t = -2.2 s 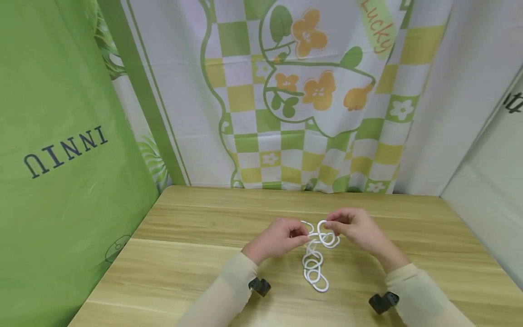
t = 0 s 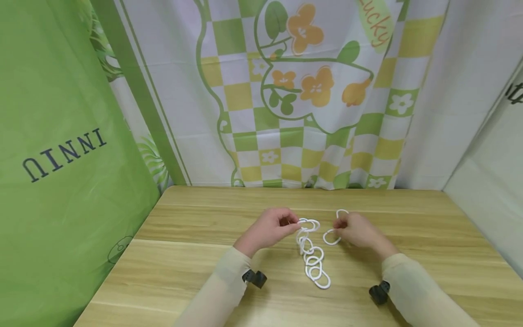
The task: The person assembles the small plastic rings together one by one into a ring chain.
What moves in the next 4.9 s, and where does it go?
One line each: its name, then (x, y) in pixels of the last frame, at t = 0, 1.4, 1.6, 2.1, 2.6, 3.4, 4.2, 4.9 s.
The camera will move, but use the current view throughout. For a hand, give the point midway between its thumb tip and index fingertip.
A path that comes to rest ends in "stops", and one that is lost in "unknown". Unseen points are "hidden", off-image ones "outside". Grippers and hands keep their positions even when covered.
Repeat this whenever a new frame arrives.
white plastic ring: (332, 237) (327, 227) (325, 222) (316, 234) (316, 236) (317, 234) (310, 226) (311, 228)
right hand: (337, 229) (333, 218) (331, 214) (321, 223) (322, 227) (322, 225) (323, 218) (348, 204)

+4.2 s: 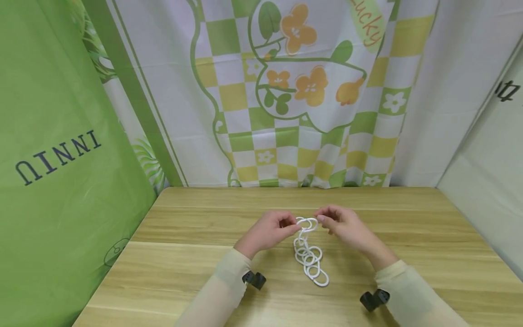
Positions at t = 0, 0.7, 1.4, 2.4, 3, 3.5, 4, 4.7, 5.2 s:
white plastic ring: (306, 224) (308, 226) (308, 227) (310, 230) (308, 235) (309, 237) (307, 239) hidden hidden
white plastic ring: hidden (339, 215) (340, 218) (345, 236) (329, 231) (318, 240) (318, 243) (315, 238) (305, 226)
left hand: (302, 228) (301, 229) (300, 229) (303, 230) (303, 231) (306, 232) (306, 233) (309, 236) (303, 231)
right hand: (319, 216) (343, 202) (349, 219) (350, 229) (333, 224) (321, 230) (320, 234) (319, 230) (315, 224)

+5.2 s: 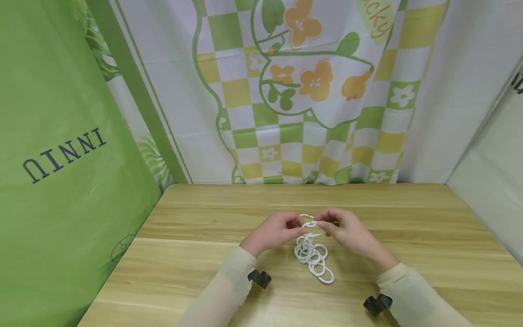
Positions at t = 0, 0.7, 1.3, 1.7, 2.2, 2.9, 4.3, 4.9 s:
white plastic ring: (310, 224) (311, 228) (313, 232) (313, 233) (312, 233) (314, 233) (321, 235) (330, 223)
white plastic ring: (307, 220) (307, 220) (306, 219) (313, 226) (322, 216) (317, 231) (324, 220) (341, 210)
left hand: (308, 229) (305, 226) (307, 229) (307, 230) (307, 230) (309, 229) (314, 234) (334, 288)
right hand: (319, 222) (320, 215) (318, 220) (326, 223) (329, 211) (320, 222) (331, 211) (347, 202)

